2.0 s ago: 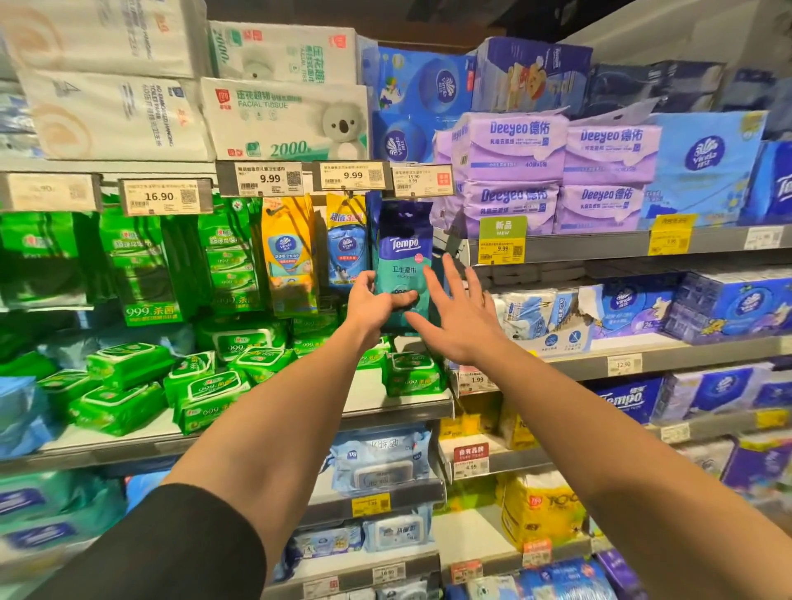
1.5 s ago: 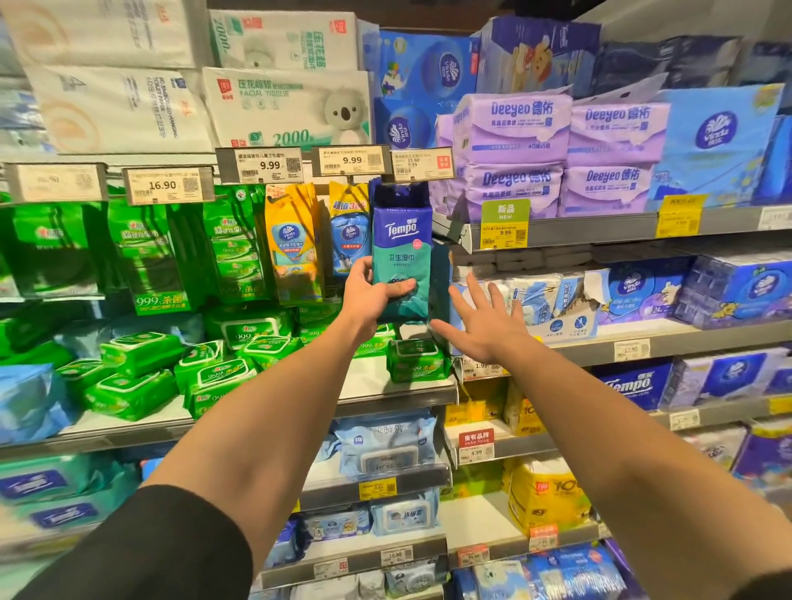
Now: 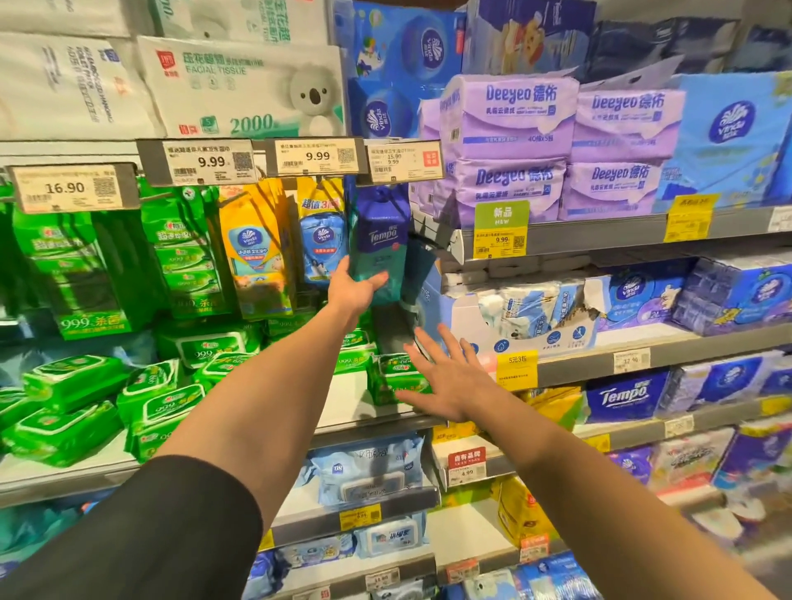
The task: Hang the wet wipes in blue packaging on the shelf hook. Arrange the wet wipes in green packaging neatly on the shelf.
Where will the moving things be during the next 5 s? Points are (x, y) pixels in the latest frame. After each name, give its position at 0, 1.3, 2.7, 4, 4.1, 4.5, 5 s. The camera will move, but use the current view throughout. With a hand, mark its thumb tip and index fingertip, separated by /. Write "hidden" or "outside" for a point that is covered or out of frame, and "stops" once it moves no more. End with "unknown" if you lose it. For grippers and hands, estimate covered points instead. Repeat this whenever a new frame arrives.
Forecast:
small green wipes pack: (398, 377) (289, 393) (339, 365) (345, 369) (335, 368) (351, 367) (351, 367)
small green wipes pack: (225, 369) (225, 369) (241, 370) (283, 354) stops
left hand: (391, 274)/(369, 264) (295, 415)/(277, 378) (245, 390)/(240, 345) (281, 380)/(270, 347) (257, 390)/(247, 359) (192, 446)/(180, 385) (183, 438)/(177, 392)
right hand: (398, 390)/(406, 342) (335, 357)/(326, 303) (356, 381)/(333, 339) (365, 388)/(344, 348) (343, 393)/(323, 348) (175, 360)/(182, 318) (95, 397)/(141, 373)

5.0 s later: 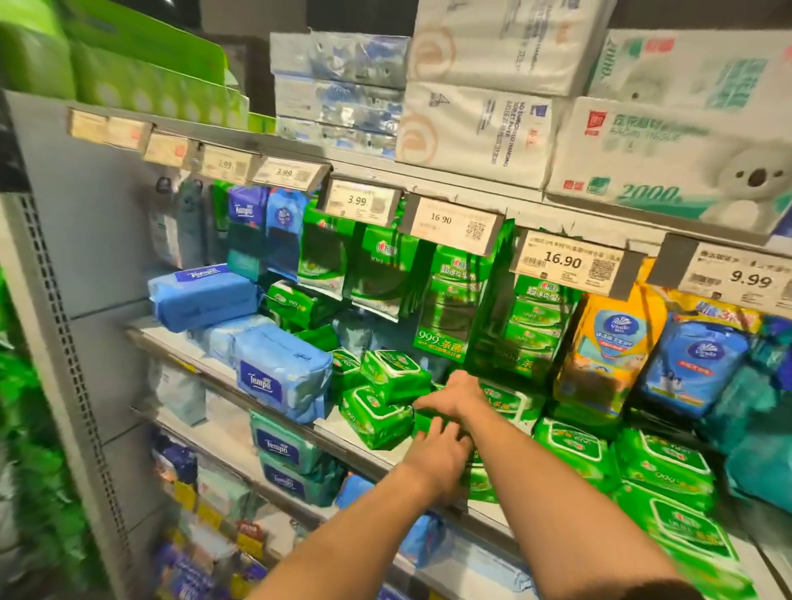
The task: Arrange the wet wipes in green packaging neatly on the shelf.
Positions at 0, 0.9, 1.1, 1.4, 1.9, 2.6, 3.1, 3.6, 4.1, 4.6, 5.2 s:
small green wipes pack: (436, 409) (452, 398) (480, 397) (564, 452) (589, 513) (574, 530) (689, 518) (695, 515) (683, 512) (691, 518) (691, 518)
small green wipes pack: (476, 470) (477, 475) (484, 477) (486, 484) (504, 476) (521, 445) (591, 461) (611, 455) (605, 449) (581, 434) (581, 434)
left hand: (460, 490)/(464, 435) (461, 494)/(461, 444) (465, 490)/(471, 447) (475, 502)/(471, 432) (490, 487)/(493, 433) (505, 463)/(513, 394) (568, 481)/(574, 418) (590, 456)/(601, 426) (581, 450)/(602, 414) (529, 442)/(522, 425) (389, 448)/(357, 378)
right hand: (411, 406)/(442, 399) (431, 392)/(453, 373) (470, 392)/(488, 379) (542, 437)/(557, 415) (552, 501)/(586, 497) (609, 545)/(542, 484) (688, 552)/(669, 467) (697, 535)/(673, 466) (697, 536)/(663, 470) (592, 496)/(585, 442) (394, 395)/(421, 373)

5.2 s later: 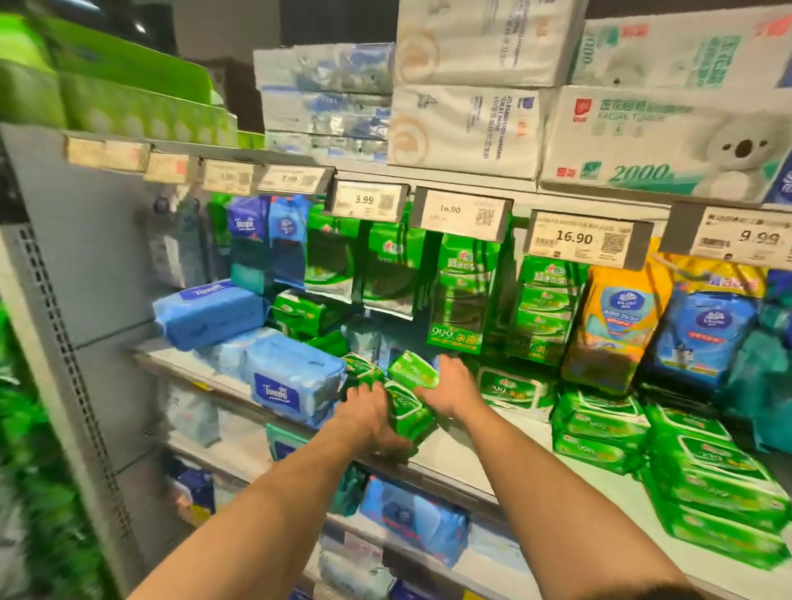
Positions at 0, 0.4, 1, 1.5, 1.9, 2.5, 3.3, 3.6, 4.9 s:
small green wipes pack: (417, 374) (419, 376) (566, 414) (655, 417) (673, 431) (606, 445) (599, 442) (599, 435) hidden
small green wipes pack: (403, 414) (403, 416) (498, 449) (557, 469) (598, 484) (588, 487) stops
small green wipes pack: (360, 371) (360, 371) (360, 371) (360, 371) (360, 371) (360, 371) (355, 368) (354, 374) (407, 419)
left hand: (413, 446)/(373, 380) (418, 435)/(377, 381) (497, 461)/(515, 420) (569, 493)/(566, 449) (612, 500)/(597, 451) (440, 416)/(422, 372) (373, 397)/(372, 365) (378, 393)/(369, 357) (409, 433)/(400, 385)
right hand: (412, 393)/(435, 369) (422, 394)/(435, 364) (610, 446)/(574, 394) (711, 463)/(679, 403) (728, 480)/(697, 416) (630, 492)/(617, 447) (546, 462)/(562, 433) (540, 444)/(555, 417) (348, 368)/(333, 349)

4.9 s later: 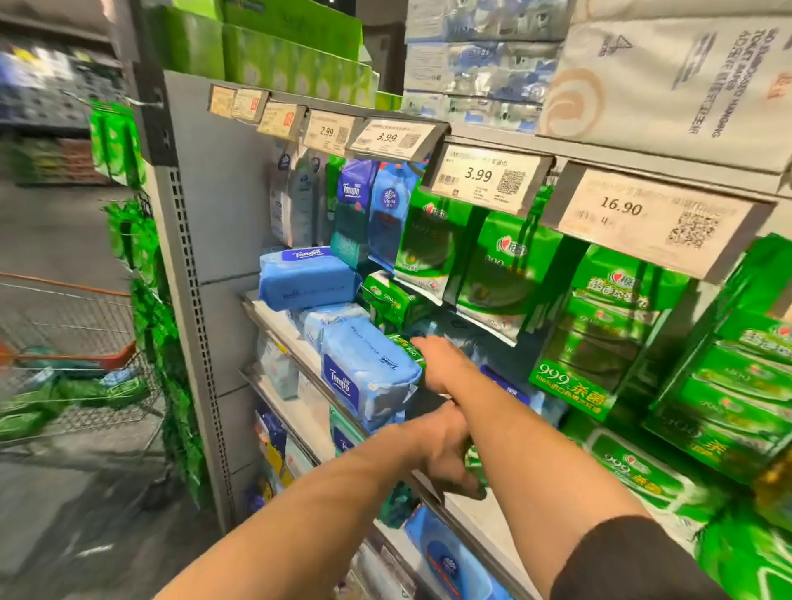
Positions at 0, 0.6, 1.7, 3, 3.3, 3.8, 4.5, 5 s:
small green wipes pack: (475, 465) (462, 476) (479, 490) (591, 527) outside outside outside outside
small green wipes pack: (408, 353) (411, 353) (558, 491) outside outside outside outside outside
left hand: (473, 488)/(478, 417) (429, 464)/(481, 433) (442, 482)/(507, 450) (579, 549)/(622, 493) outside outside outside outside
right hand: (424, 374)/(414, 347) (422, 377)/(418, 356) (554, 521)/(595, 464) outside/(775, 548) outside outside outside outside

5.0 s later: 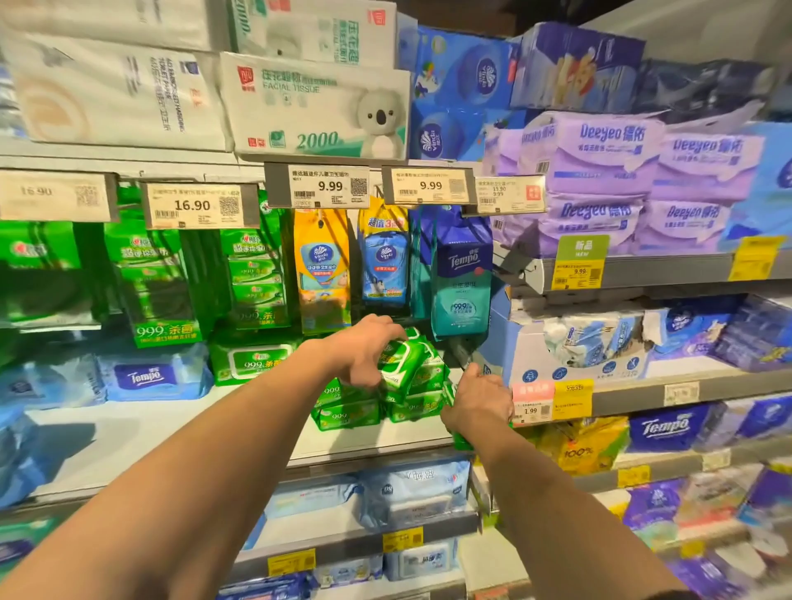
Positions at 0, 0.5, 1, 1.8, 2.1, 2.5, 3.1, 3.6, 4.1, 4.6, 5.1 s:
small green wipes pack: (401, 361) (381, 364) (375, 365) (397, 363) (409, 362) (413, 370) (452, 376) (463, 368) (467, 370) (455, 365) (458, 365)
small green wipes pack: (459, 406) (448, 425) (452, 424) (479, 412) (458, 386) (453, 390) (454, 404) stops
left hand: (374, 376)/(401, 333) (362, 382)/(388, 330) (357, 380)/(381, 328) (374, 375)/(393, 328) (385, 374)/(407, 329) (391, 379)/(420, 337) (419, 375)/(453, 344) (436, 380)/(456, 329) (294, 393)/(292, 365) (290, 423)/(279, 383) (320, 408)/(315, 390)
right hand: (449, 413)/(475, 382) (421, 425)/(447, 395) (424, 435)/(443, 401) (454, 418)/(474, 390) (436, 384)/(472, 358) (437, 393)/(465, 366) (459, 403)/(463, 373) (454, 403)/(480, 362) (449, 389)/(495, 375) (428, 389)/(478, 356) (427, 398)/(447, 353)

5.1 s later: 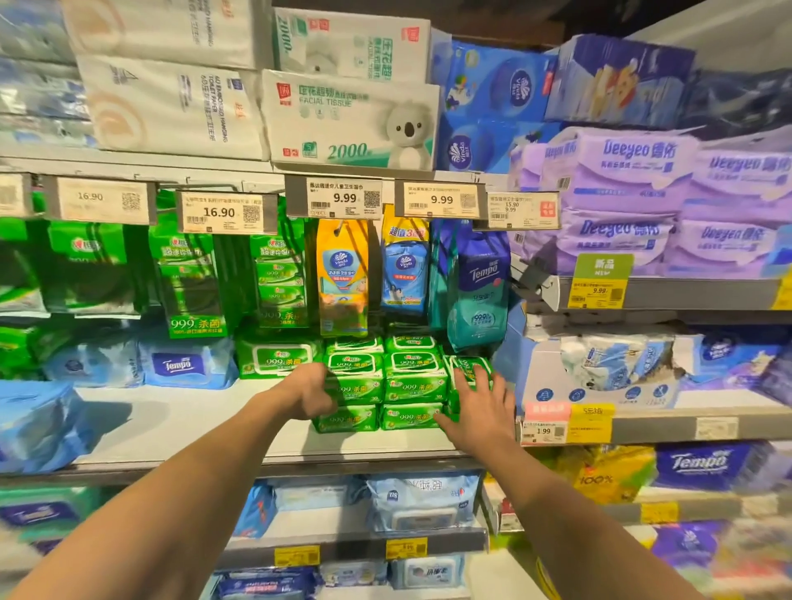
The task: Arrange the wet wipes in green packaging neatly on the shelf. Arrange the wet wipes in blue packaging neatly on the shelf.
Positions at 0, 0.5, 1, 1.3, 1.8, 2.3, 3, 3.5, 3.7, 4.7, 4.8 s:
small green wipes pack: (469, 377) hidden hidden hidden hidden hidden (440, 384) (440, 384) hidden hidden hidden
large green wipes pack: (25, 344) (25, 344) (25, 344) (15, 346) (25, 348) (48, 358) (228, 392) (255, 376) (252, 375) (199, 384) (199, 384)
light blue Tempo wipes pack: (37, 427) (37, 427) (37, 427) (37, 427) (37, 427) (37, 427) (37, 427) (37, 427) (37, 427) (35, 420) (58, 415)
left hand: (331, 408)/(327, 390) (208, 412)/(190, 379) outside outside outside outside (97, 390)/(103, 369) (73, 392)/(85, 368) (26, 383)/(32, 362) outside outside
right hand: (435, 408)/(459, 365) (333, 392)/(358, 377) (22, 379)/(49, 386) outside/(27, 350) outside (15, 344)/(64, 352) (243, 416)/(267, 355) (287, 383)/(296, 350) (295, 378)/(304, 342) outside/(14, 388) (14, 456)/(34, 378)

